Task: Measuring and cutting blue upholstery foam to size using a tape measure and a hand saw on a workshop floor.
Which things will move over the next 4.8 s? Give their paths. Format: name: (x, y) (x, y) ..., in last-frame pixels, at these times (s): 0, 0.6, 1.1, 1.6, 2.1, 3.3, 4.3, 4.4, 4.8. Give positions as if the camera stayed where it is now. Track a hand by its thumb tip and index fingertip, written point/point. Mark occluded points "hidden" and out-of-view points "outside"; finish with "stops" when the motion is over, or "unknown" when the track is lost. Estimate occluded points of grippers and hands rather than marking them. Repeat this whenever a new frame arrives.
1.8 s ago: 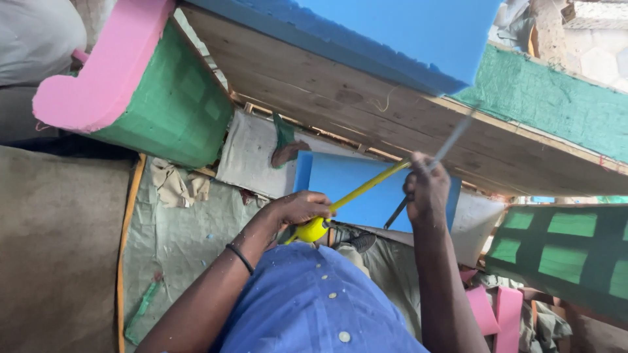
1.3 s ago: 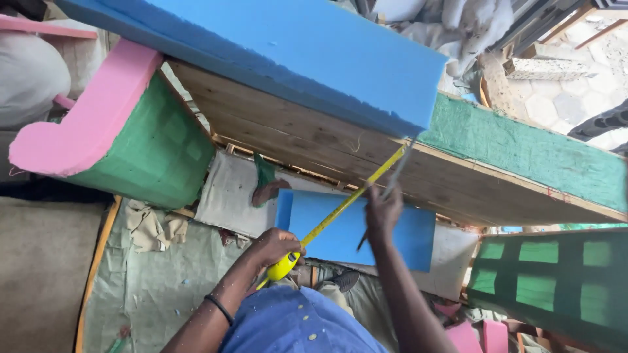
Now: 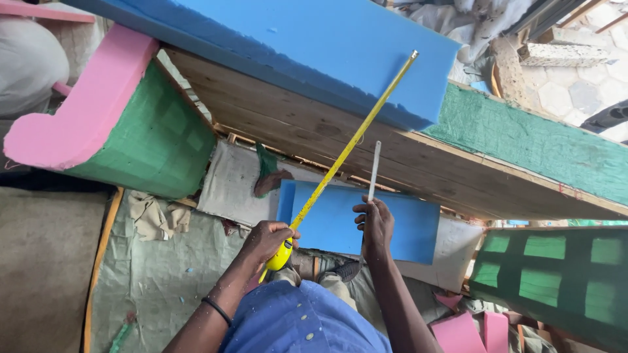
thin metal saw blade: (371, 199) (385, 197) (407, 181) (409, 182) (410, 182) (407, 183) (403, 187) (399, 188) (396, 190)
left hand: (297, 233)/(300, 240) (302, 233)/(306, 238) (302, 231)/(306, 237) (303, 232)/(308, 238) stops
right hand: (371, 202)/(364, 197) (385, 203)/(383, 192) (406, 192)/(408, 179) (415, 197)/(414, 182) (414, 200)/(413, 185) (412, 199)/(410, 186) (407, 203)/(403, 196) (403, 204)/(397, 201) (400, 205)/(391, 206)

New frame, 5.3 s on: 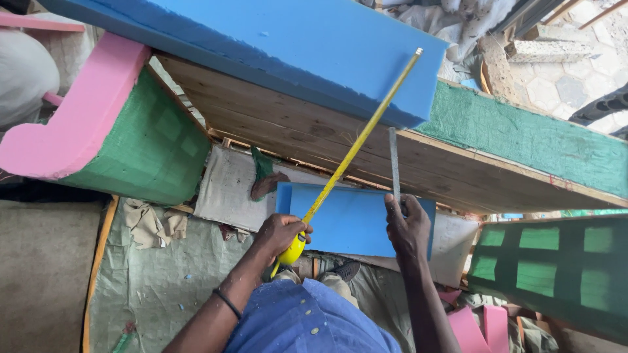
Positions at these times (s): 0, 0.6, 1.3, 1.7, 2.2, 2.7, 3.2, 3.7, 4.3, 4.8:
yellow tape measure: (292, 250) (336, 191) (317, 126) (322, 122) (320, 118) (326, 116) (326, 116) (328, 116) (324, 117) (312, 126)
thin metal saw blade: (396, 188) (411, 198) (542, 168) (451, 203) (428, 210) (392, 185) (391, 188) (394, 163) (405, 195) (440, 194)
left hand: (309, 227)/(312, 233) (363, 198)/(358, 196) (347, 121)/(345, 122) (344, 120)/(342, 118) (341, 117)/(341, 115) (347, 112)/(346, 111) (349, 110)/(348, 109) (350, 109)/(349, 109) (347, 111)/(346, 112) (334, 121)/(335, 122)
right hand: (390, 195)/(389, 202) (409, 183)/(403, 189) (534, 158)/(530, 165) (452, 206)/(444, 206) (426, 218)/(421, 214) (389, 196)/(384, 193) (390, 198)/(384, 196) (395, 172)/(390, 170) (404, 202)/(404, 197) (438, 190)/(443, 189)

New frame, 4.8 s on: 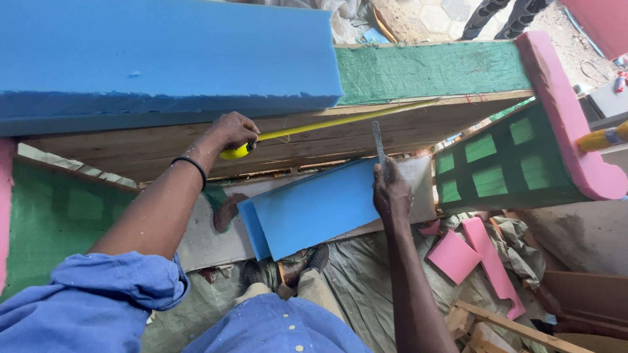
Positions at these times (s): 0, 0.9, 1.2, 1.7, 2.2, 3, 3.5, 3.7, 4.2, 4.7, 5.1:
yellow tape measure: (237, 151) (248, 156) (253, 155) (255, 156) (258, 159) (235, 198) (238, 208) (237, 209) (238, 212) (239, 218) (236, 220)
thin metal saw blade: (382, 167) (331, 135) (321, 133) (321, 134) (327, 131) (344, 168) (345, 181) (344, 182) (345, 185) (345, 191) (343, 192)
left hand: (256, 137)/(258, 137) (273, 150)/(275, 151) (276, 149)/(278, 151) (278, 149)/(280, 151) (280, 148)/(282, 150) (260, 190)/(262, 194) (262, 200)/(262, 206) (263, 204)/(263, 208) (265, 206)/(263, 211) (264, 209)/(263, 215) (262, 212)/(261, 217)
right hand: (378, 164)/(383, 160) (330, 152)/(330, 130) (324, 144)/(323, 134) (319, 143)/(318, 125) (330, 136)/(330, 135) (346, 174)/(349, 178) (349, 185)/(350, 191) (348, 187)/(350, 193) (349, 188)/(351, 195) (349, 195)/(351, 201) (348, 196)/(349, 203)

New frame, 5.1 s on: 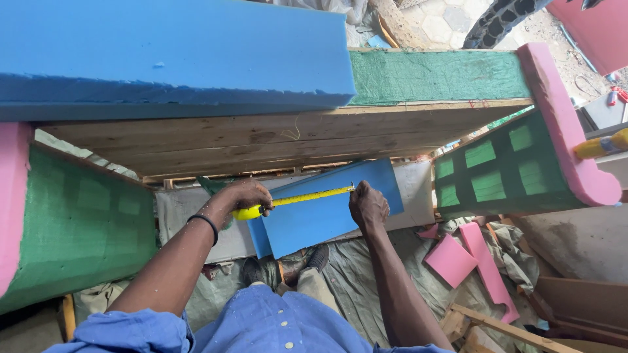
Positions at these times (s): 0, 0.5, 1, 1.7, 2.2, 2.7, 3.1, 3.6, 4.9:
yellow tape measure: (249, 212) (248, 215) (242, 133) (258, 258) (252, 250) (253, 238) (253, 235) (172, 207) (238, 176)
thin metal saw blade: (353, 188) (353, 191) (373, 113) (358, 236) (352, 220) (354, 212) hidden hidden (447, 229)
left hand: (275, 205)/(273, 210) (273, 208)/(272, 213) (274, 132)/(272, 131) (280, 250)/(279, 252) (273, 242)/(273, 243) (272, 242)/(272, 246) (273, 228)/(271, 231) (201, 201)/(204, 200) (263, 163)/(267, 166)
right hand: (359, 192)/(359, 199) (356, 195)/(358, 201) (376, 120)/(378, 126) (359, 238)/(360, 244) (352, 223)/(354, 228) (353, 224)/(357, 231) (356, 216)/(359, 226) (442, 185)/(441, 185) (374, 151)/(374, 156)

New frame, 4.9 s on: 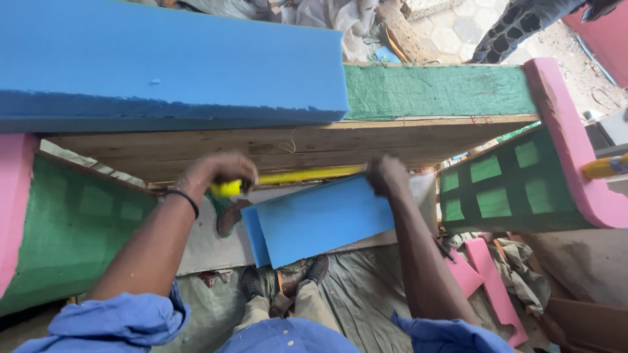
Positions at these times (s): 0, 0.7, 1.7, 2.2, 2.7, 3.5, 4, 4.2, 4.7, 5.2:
yellow tape measure: (229, 187) (262, 225) (214, 111) (239, 226) outside (252, 333) (277, 275) (300, 261) (332, 246) (307, 272)
thin metal saw blade: (441, 248) (342, 196) (380, 71) (388, 191) outside (313, 310) (340, 254) (361, 236) (407, 196) (345, 213)
left hand: (254, 175)/(259, 177) (284, 215)/(286, 222) (243, 100)/(241, 109) (268, 222)/(269, 223) outside (280, 320)/(280, 323) (299, 270)/(298, 273) (321, 253)/(319, 254) (350, 230)/(347, 232) (321, 252)/(321, 254)
right hand: (367, 165)/(368, 170) (342, 201)/(341, 198) (380, 73)/(377, 75) (392, 199)/(387, 191) outside (311, 319)/(315, 313) (339, 260)/(339, 253) (425, 236)/(426, 224) (404, 206)/(398, 206) (341, 229)/(343, 208)

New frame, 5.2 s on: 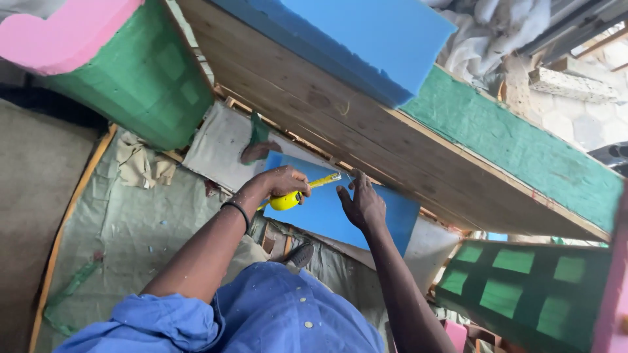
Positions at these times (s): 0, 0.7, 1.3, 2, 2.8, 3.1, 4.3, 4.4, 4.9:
yellow tape measure: (286, 201) (279, 166) (279, 161) (415, 133) (302, 200) (213, 243) (298, 254) (253, 282) outside
thin metal saw blade: (351, 178) (338, 172) (340, 182) (482, 290) (362, 305) hidden hidden hidden hidden
left hand: (308, 193)/(307, 196) (303, 166)/(300, 172) (308, 170)/(297, 172) (439, 136)/(440, 142) (309, 220)/(315, 220) (211, 265)/(215, 262) (298, 285)/(296, 283) (247, 301)/(240, 309) outside
right hand: (339, 188)/(353, 175) (333, 169)/(342, 168) (336, 178)/(344, 176) (543, 228)/(524, 235) (357, 302)/(356, 305) (238, 334)/(240, 350) (322, 349)/outside outside outside

